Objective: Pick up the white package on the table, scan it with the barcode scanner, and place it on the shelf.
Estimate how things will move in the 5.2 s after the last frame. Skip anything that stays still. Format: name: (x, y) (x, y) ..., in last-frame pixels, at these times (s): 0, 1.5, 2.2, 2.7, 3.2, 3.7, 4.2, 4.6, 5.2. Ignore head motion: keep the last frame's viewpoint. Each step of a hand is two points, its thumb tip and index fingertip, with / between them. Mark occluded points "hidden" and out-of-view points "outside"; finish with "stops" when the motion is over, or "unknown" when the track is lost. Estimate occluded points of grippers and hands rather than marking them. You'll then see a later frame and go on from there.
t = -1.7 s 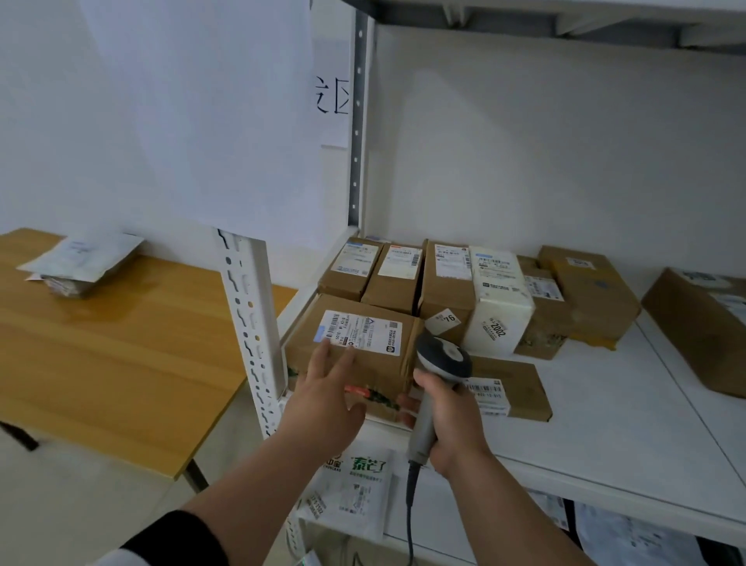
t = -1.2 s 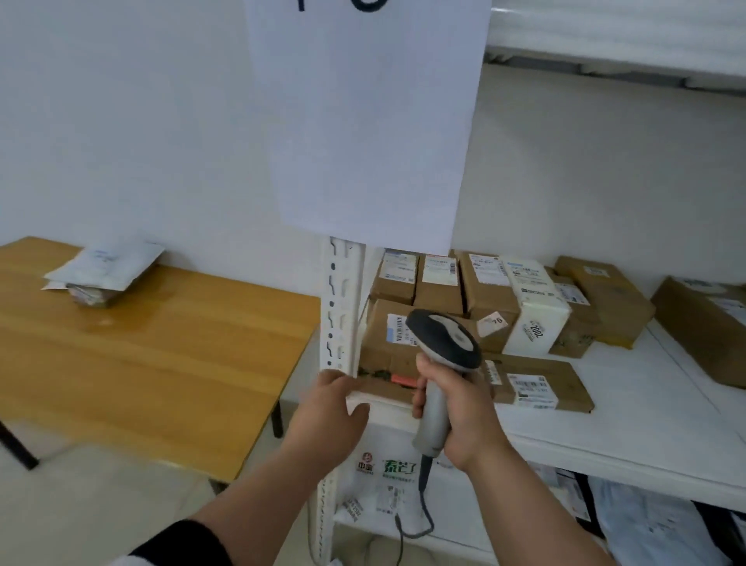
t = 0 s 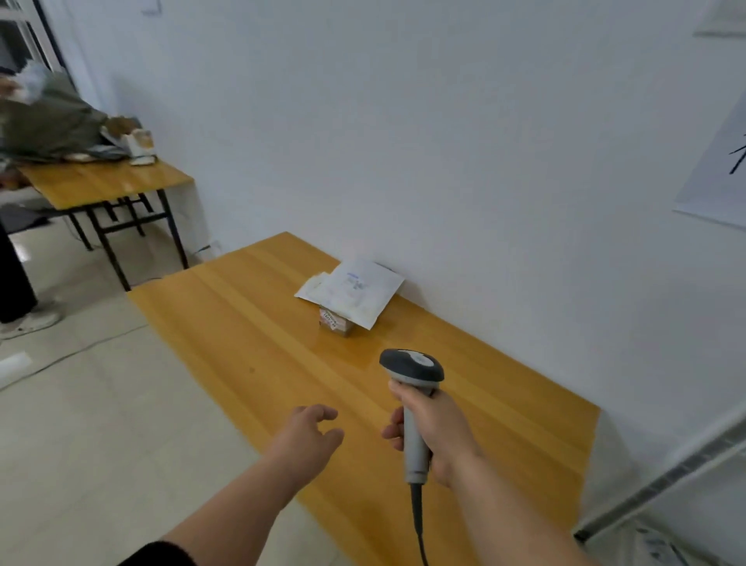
grey barcode scanner: (414, 394) (377, 313) (382, 297) (384, 314) (387, 357) (409, 441) outside outside hidden
white padded mailer: (359, 291) (355, 285) (371, 274) (368, 282) (370, 305) (383, 360) (397, 535) outside hidden
left hand: (341, 420)/(335, 407) (333, 284)/(333, 282) (344, 289)/(344, 280) (338, 303)/(338, 293) (335, 332)/(335, 321) (330, 381)/(335, 364) (319, 560)/(343, 526) outside unknown
right hand: (387, 383)/(389, 394) (368, 301)/(371, 310) (366, 288)/(370, 293) (365, 304)/(367, 313) (360, 346)/(366, 353) (380, 417)/(393, 414) outside outside unknown

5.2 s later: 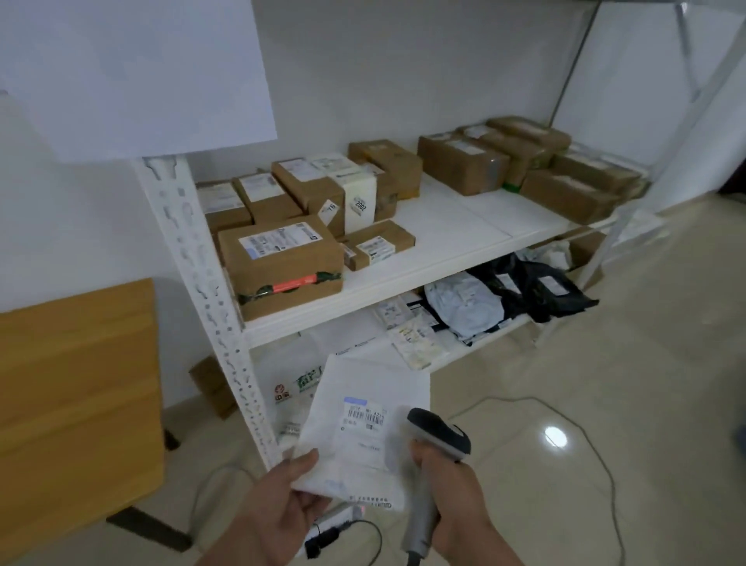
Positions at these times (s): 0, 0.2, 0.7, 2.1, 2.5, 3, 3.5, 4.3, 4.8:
grey barcode scanner: (434, 457) (449, 412) (509, 345) (574, 206) (571, 205) (585, 197) (636, 194) (622, 207) (609, 207)
white padded mailer: (365, 429) (387, 391) (450, 327) (517, 203) (513, 206) (522, 200) (493, 213) stops
brown carton with blue-edged label: (568, 196) (568, 196) (568, 196) (568, 196) (568, 196) (568, 196) (566, 196) (557, 211) (549, 210)
left hand: (328, 459)/(330, 452) (351, 418)/(354, 405) (427, 352)/(426, 338) (526, 221)/(502, 206) (532, 229)/(507, 215) (544, 214)/(520, 198) (599, 202)/(579, 218) (583, 207)/(571, 220) (579, 206)/(568, 222)
right hand: (409, 451)/(404, 451) (425, 401)/(425, 404) (485, 339)/(485, 344) (558, 203)/(560, 202) (554, 204)/(561, 199) (572, 200)/(575, 200) (618, 192)/(625, 189) (607, 200)/(605, 201) (594, 197)/(592, 201)

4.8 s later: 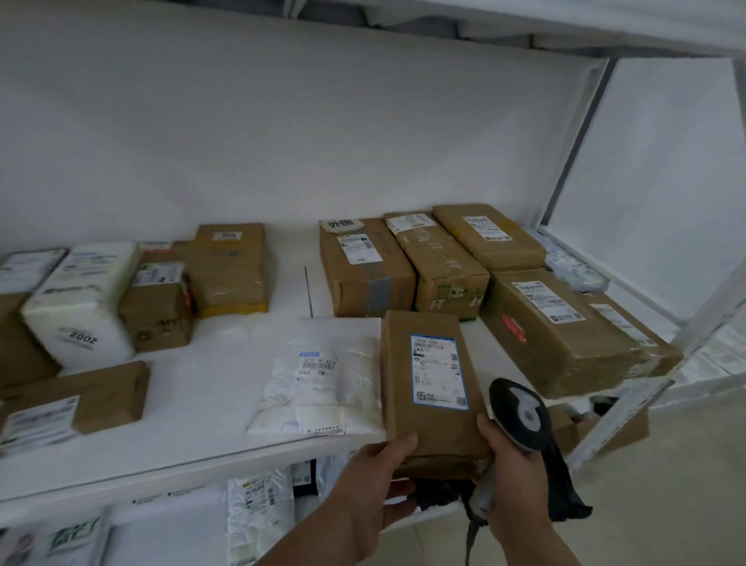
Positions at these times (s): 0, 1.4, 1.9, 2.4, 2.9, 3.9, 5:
grey barcode scanner: (511, 434) (381, 326) (346, 302) (340, 293) (364, 308) (437, 370) (483, 362)
white padded mailer: (321, 379) (321, 379) (321, 379) (321, 379) (318, 363) (378, 384) (453, 384)
brown carton with blue-edged label: (431, 389) (319, 303) (297, 288) (296, 268) (300, 273) stops
left hand: (420, 431)/(413, 446) (300, 333)/(300, 343) (271, 288)/(273, 309) (291, 281)/(297, 287) (288, 316)/(280, 316) (346, 407)/(349, 386) (429, 395)/(424, 346)
right hand: (476, 407)/(492, 403) (352, 321)/(369, 313) (320, 291)/(331, 292) (318, 286)/(322, 288) (341, 304)/(344, 311) (410, 363)/(415, 377) (467, 369)/(471, 372)

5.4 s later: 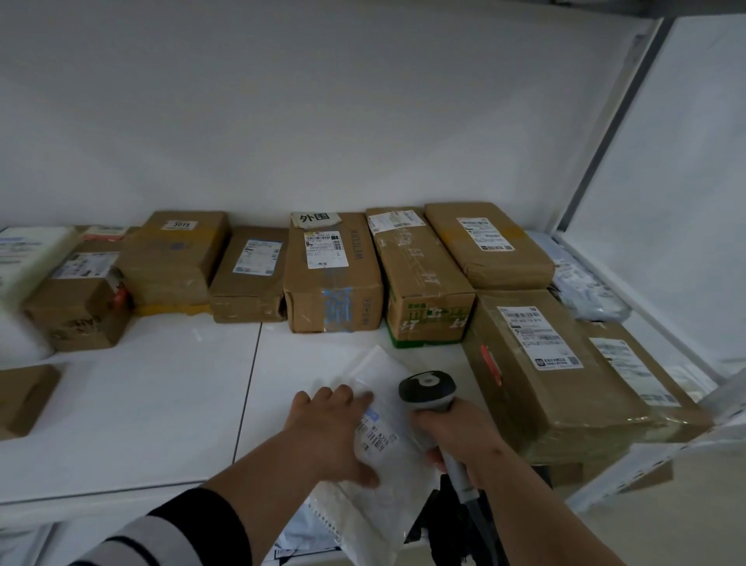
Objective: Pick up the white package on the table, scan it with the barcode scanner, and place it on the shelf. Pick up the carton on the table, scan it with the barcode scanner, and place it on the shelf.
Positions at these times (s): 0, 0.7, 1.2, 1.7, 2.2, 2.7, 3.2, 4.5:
grey barcode scanner: (435, 411) (451, 387) (447, 383) (293, 422) outside outside outside outside
white padded mailer: (375, 449) (398, 404) (402, 401) (403, 417) hidden hidden hidden hidden
left hand: (379, 479)/(372, 387) (393, 429)/(392, 373) (394, 445)/(378, 372) (221, 458)/(194, 405) outside outside unknown
right hand: (417, 413)/(423, 432) (423, 384)/(426, 395) (420, 378)/(423, 378) (260, 422)/(268, 426) outside outside outside outside

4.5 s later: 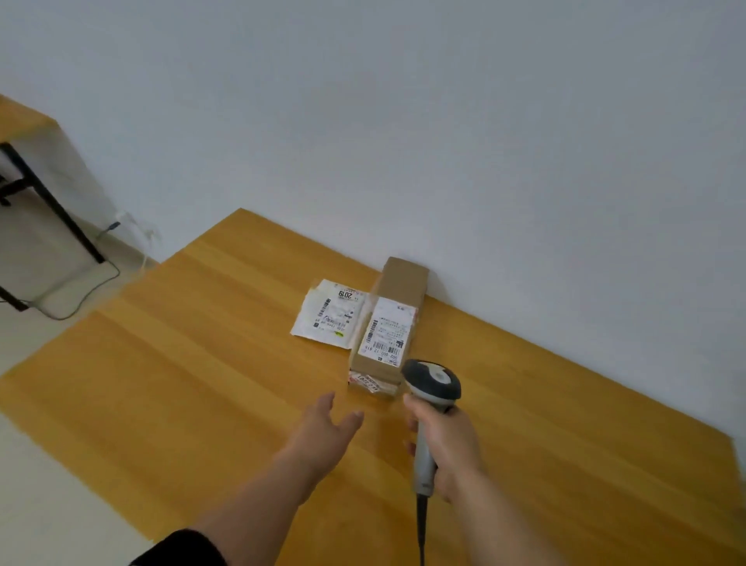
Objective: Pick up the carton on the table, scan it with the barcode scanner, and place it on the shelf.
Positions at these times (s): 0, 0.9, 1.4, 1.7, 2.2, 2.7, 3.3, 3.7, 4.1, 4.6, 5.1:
grey barcode scanner: (429, 405) (431, 429) outside outside outside outside outside outside outside hidden hidden
long narrow brown carton: (389, 326) (403, 381) (453, 449) (478, 465) (477, 465) (469, 467) (465, 455) (420, 381) (501, 442) outside hidden
left hand: (361, 404)/(331, 384) (379, 396)/(369, 389) (432, 484)/(414, 435) (465, 520)/(438, 444) (462, 526)/(439, 450) (446, 524)/(431, 455) (428, 489)/(419, 453) (434, 529)/(420, 490) outside unknown
right hand: (401, 393)/(409, 398) (407, 410)/(414, 408) outside outside outside outside outside outside outside unknown

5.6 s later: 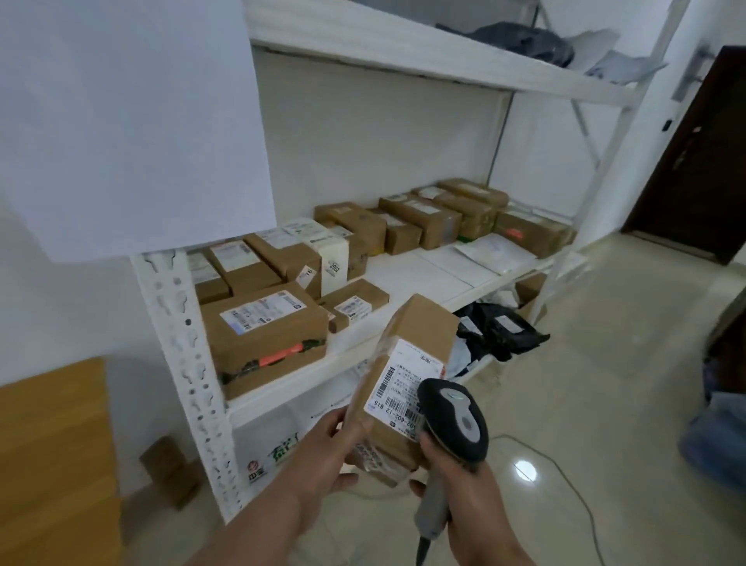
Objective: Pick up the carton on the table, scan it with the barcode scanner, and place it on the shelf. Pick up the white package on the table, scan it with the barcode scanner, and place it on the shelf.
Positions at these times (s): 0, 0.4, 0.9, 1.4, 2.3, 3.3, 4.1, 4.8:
grey barcode scanner: (449, 441) (462, 347) (449, 271) (433, 265) (426, 266) (267, 458) outside outside
long narrow brown carton: (402, 385) (429, 339) (421, 284) (415, 274) (389, 264) (389, 264) hidden hidden
left hand: (366, 411)/(362, 407) (404, 318)/(402, 328) (412, 243)/(412, 261) (420, 263)/(406, 246) (394, 260)/(380, 243) (172, 550)/(179, 543) unknown
right hand: (410, 440)/(424, 426) (432, 339)/(442, 337) (433, 272)/(433, 270) (419, 265)/(420, 267) (413, 266)/(414, 264) (238, 492)/(239, 487) outside outside

